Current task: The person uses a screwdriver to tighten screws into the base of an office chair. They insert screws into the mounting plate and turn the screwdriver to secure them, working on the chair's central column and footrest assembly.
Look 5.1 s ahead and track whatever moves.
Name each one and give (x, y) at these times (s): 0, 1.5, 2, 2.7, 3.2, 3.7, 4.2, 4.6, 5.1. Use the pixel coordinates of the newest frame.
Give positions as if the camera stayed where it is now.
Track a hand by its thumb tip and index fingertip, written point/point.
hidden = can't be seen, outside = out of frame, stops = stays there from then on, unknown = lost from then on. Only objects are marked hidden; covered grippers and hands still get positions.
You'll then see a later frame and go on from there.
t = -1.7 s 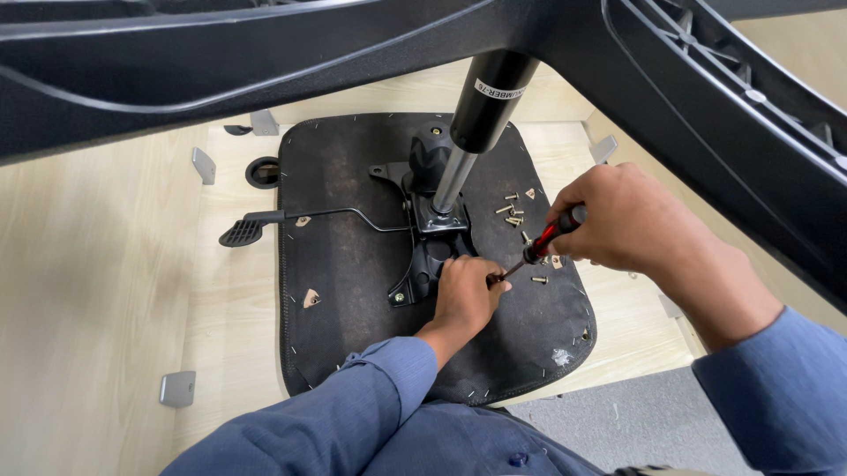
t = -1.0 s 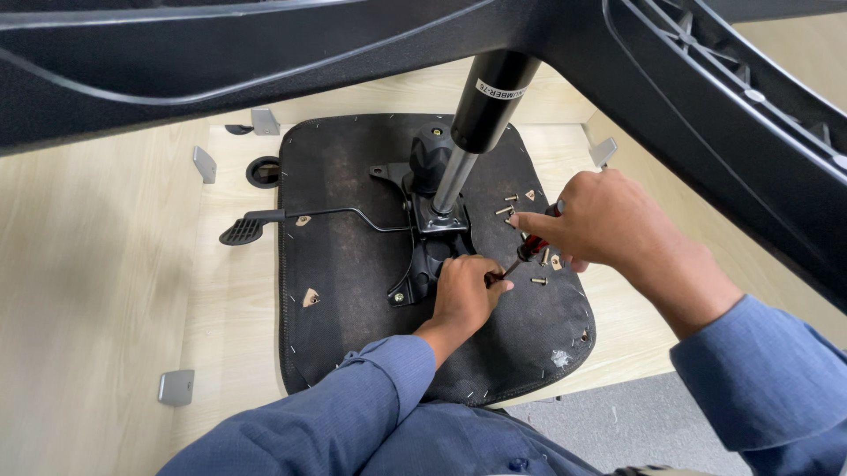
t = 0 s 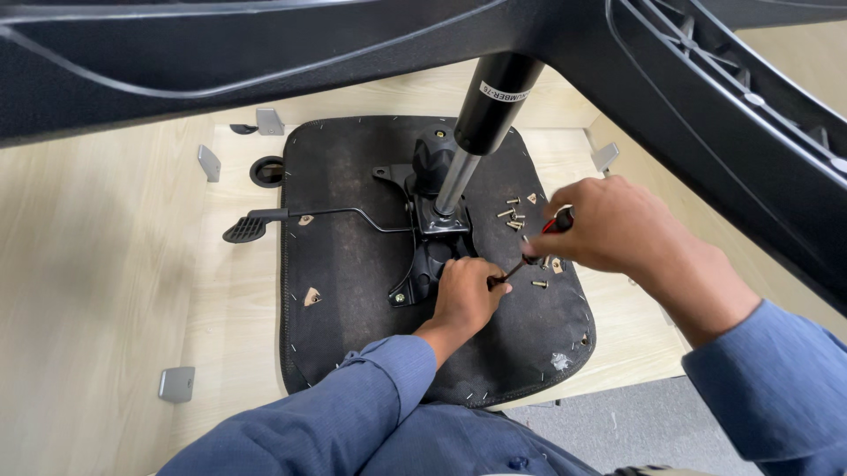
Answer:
right hand: (526, 253)/(554, 229) (542, 245)/(517, 220) (524, 234)/(559, 262) (536, 230)/(560, 258) (544, 249)/(559, 248) (525, 235)/(577, 276) (534, 249)/(561, 238) (528, 245)/(571, 267) (550, 243)/(593, 255)

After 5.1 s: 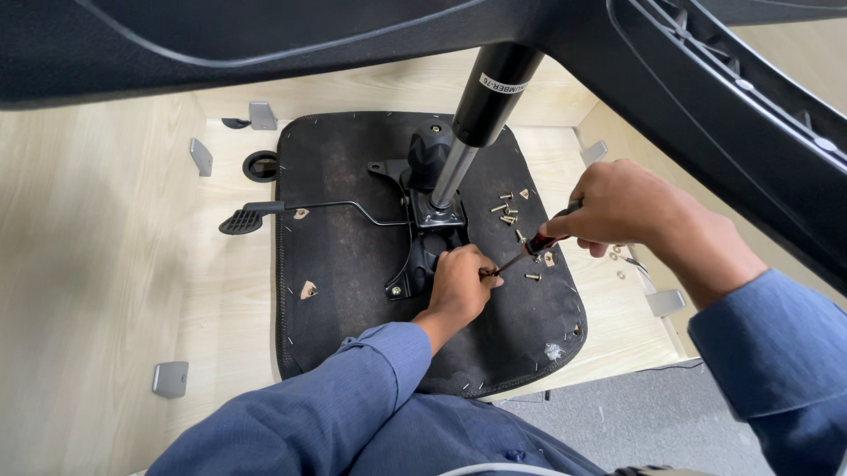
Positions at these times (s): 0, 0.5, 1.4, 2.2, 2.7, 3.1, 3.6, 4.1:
red and black screwdriver: (540, 242) (557, 219) (531, 270) (565, 262) (525, 254) (500, 248) (492, 249) (488, 251)
long brass screw: (495, 274) (496, 275) hidden (486, 236) stops
short brass screw: (533, 276) (533, 276) (533, 276) (533, 276) (501, 281) (490, 283) stops
left hand: (500, 279)/(494, 275) (498, 276)/(497, 274) (512, 276)/(503, 274) (472, 240)/(480, 225) (468, 269)/(472, 259) (479, 290)/(472, 269) stops
right hand: (546, 234)/(588, 246) (587, 225)/(569, 241) (532, 285)/(520, 285) (533, 286)/(541, 284) (509, 285)/(519, 284) (493, 286)/(506, 279) (486, 283)/(498, 277) (490, 280)/(502, 272)

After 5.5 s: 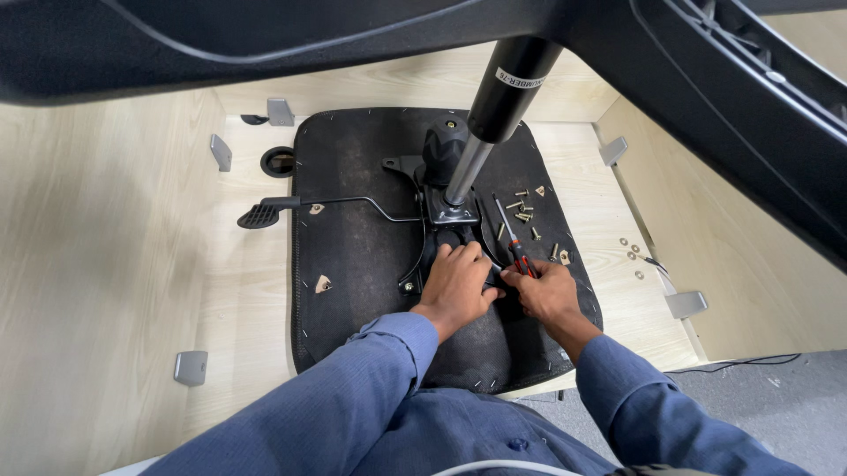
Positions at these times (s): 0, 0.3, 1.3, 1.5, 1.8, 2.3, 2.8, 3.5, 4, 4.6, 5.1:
red and black screwdriver: (516, 249) (512, 251) (530, 243) (532, 229) (556, 248) (553, 254) (554, 251) (555, 249) (554, 251) (544, 246) (547, 241)
left hand: (500, 294)/(486, 271) (501, 293)/(503, 263) (504, 278)/(507, 276) (514, 284)/(507, 274) stops
right hand: (505, 273)/(511, 282) (506, 275)/(514, 285) (508, 270)/(521, 271) (533, 255)/(533, 258) (567, 251)/(582, 247) (563, 254)/(573, 247) (564, 252)/(574, 242) (563, 253)/(571, 240) (561, 256)/(571, 244) (554, 258)/(548, 240) (560, 254)/(549, 230)

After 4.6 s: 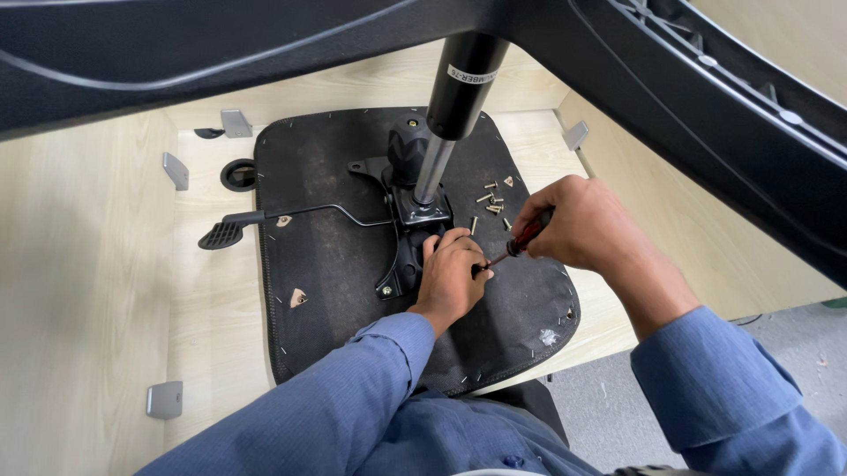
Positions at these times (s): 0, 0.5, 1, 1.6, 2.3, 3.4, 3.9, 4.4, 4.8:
right hand: (530, 253)/(522, 235) (535, 248)/(523, 225) (534, 248)/(520, 225) (536, 249)/(529, 222) (515, 239)/(548, 250) (503, 223)/(546, 250) (529, 237)/(534, 217) (525, 226)/(553, 230) (522, 236)/(543, 226)

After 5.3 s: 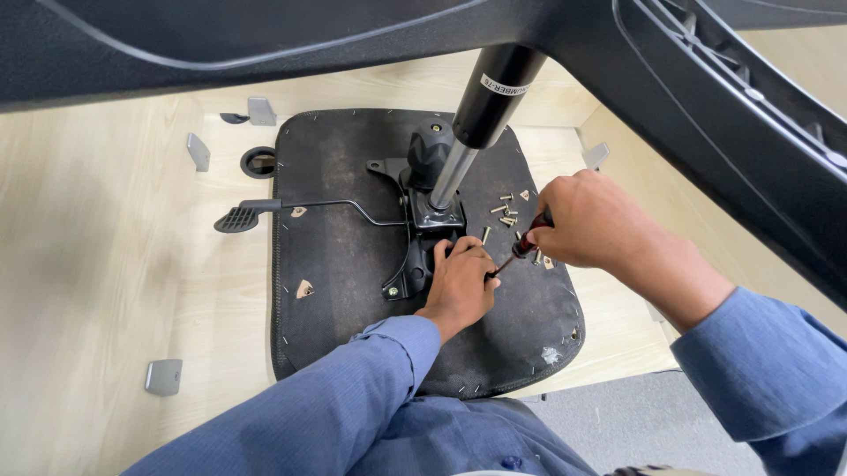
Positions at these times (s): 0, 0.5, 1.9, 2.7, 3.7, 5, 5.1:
right hand: (540, 235)/(549, 234) (522, 234)/(562, 246) (536, 237)/(561, 239) (554, 247)/(556, 238) (549, 253)/(552, 248) (515, 236)/(560, 272) (511, 240)/(548, 252)

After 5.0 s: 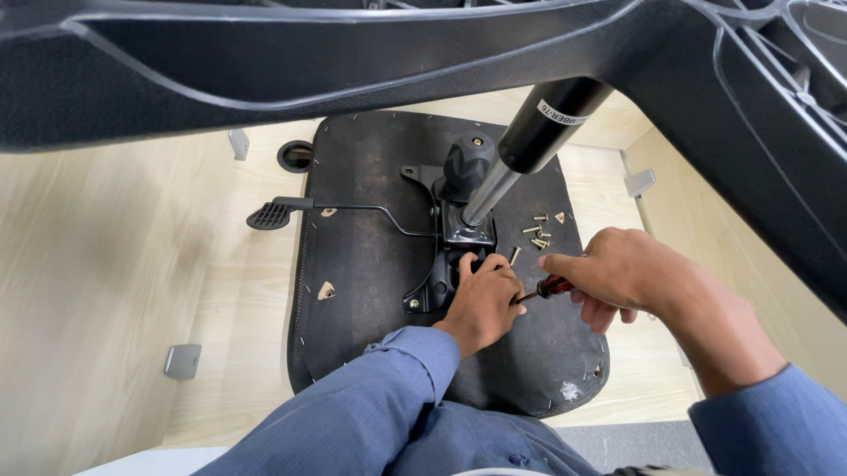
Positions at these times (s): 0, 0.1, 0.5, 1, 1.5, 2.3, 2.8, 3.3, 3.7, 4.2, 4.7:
red and black screwdriver: (551, 286) (549, 286) (553, 280) (554, 288) (556, 288) (557, 278) (561, 270) (557, 276) stops
right hand: (547, 264)/(590, 306) (542, 267)/(579, 283) (572, 285)/(588, 280) (559, 280)/(579, 275) (566, 274)/(582, 291) (575, 272)/(594, 276) (574, 277)/(584, 258) (559, 253)/(601, 298) (576, 280)/(580, 255) (546, 238)/(589, 279) (574, 271)/(599, 281)

